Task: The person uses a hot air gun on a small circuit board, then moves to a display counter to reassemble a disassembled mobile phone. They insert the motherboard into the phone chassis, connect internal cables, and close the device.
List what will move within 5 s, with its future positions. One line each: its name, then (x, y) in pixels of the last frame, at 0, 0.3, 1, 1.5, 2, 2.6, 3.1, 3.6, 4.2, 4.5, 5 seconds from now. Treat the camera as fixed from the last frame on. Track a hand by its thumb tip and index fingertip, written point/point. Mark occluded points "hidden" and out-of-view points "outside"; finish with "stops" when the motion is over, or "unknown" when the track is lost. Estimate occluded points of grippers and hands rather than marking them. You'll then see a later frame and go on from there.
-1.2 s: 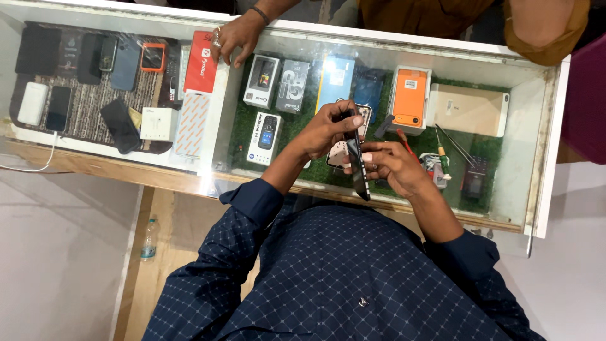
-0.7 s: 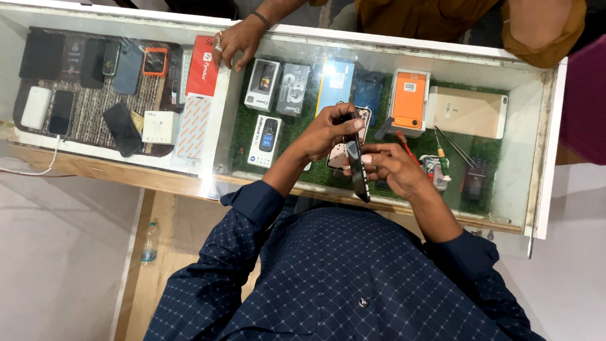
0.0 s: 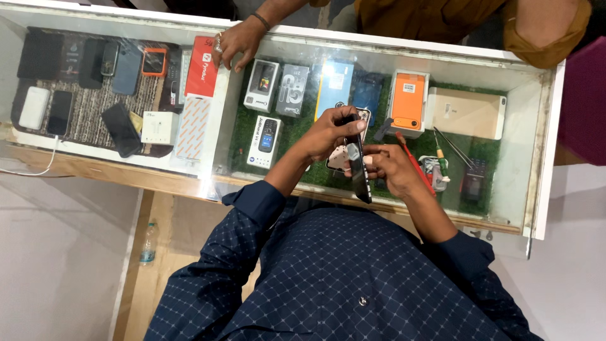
black smartphone with exposed internals: (358, 161) (358, 161) (358, 162) (358, 162) (357, 162) (359, 161) (360, 153) (361, 155) (368, 152) (366, 152) (373, 156)
left hand: (362, 125)/(355, 127) (362, 126)/(356, 127) (364, 127)/(356, 129) (363, 125)/(356, 128) (365, 125)/(358, 129) (367, 124)/(363, 129) (371, 115)/(362, 122) (378, 123)/(361, 124) (341, 121)/(354, 126) (343, 129)/(352, 135) (349, 130)/(356, 139)
right hand: (368, 157)/(353, 152) (369, 159)/(353, 152) (369, 160)/(353, 154) (369, 161)/(354, 153) (372, 159)/(354, 152) (372, 158)/(353, 155) (375, 154)/(365, 136) (380, 153)/(355, 141) (392, 147)/(353, 139) (391, 148)/(351, 140) (400, 151)/(355, 143)

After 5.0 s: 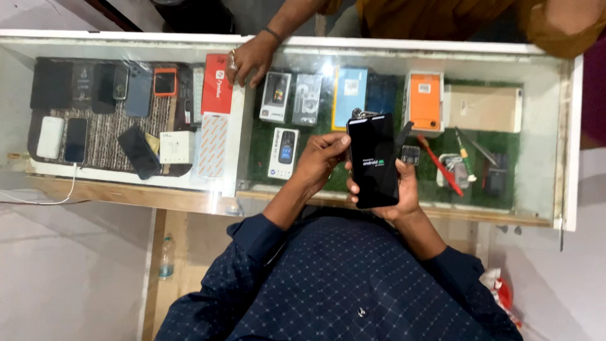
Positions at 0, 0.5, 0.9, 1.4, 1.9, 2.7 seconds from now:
black smartphone with exposed internals: (374, 162) (368, 164) (367, 162) (364, 159) (351, 156) (318, 170)
left hand: (348, 137)/(356, 146) (342, 139)/(350, 146) (342, 137)/(350, 145) (340, 137)/(349, 143) (346, 152)/(344, 136) (309, 156)/(332, 144)
right hand: (401, 156)/(355, 150) (395, 162)/(350, 151) (393, 157)/(348, 147) (391, 155)/(349, 145) (360, 163)/(352, 141) (350, 141)/(362, 116)

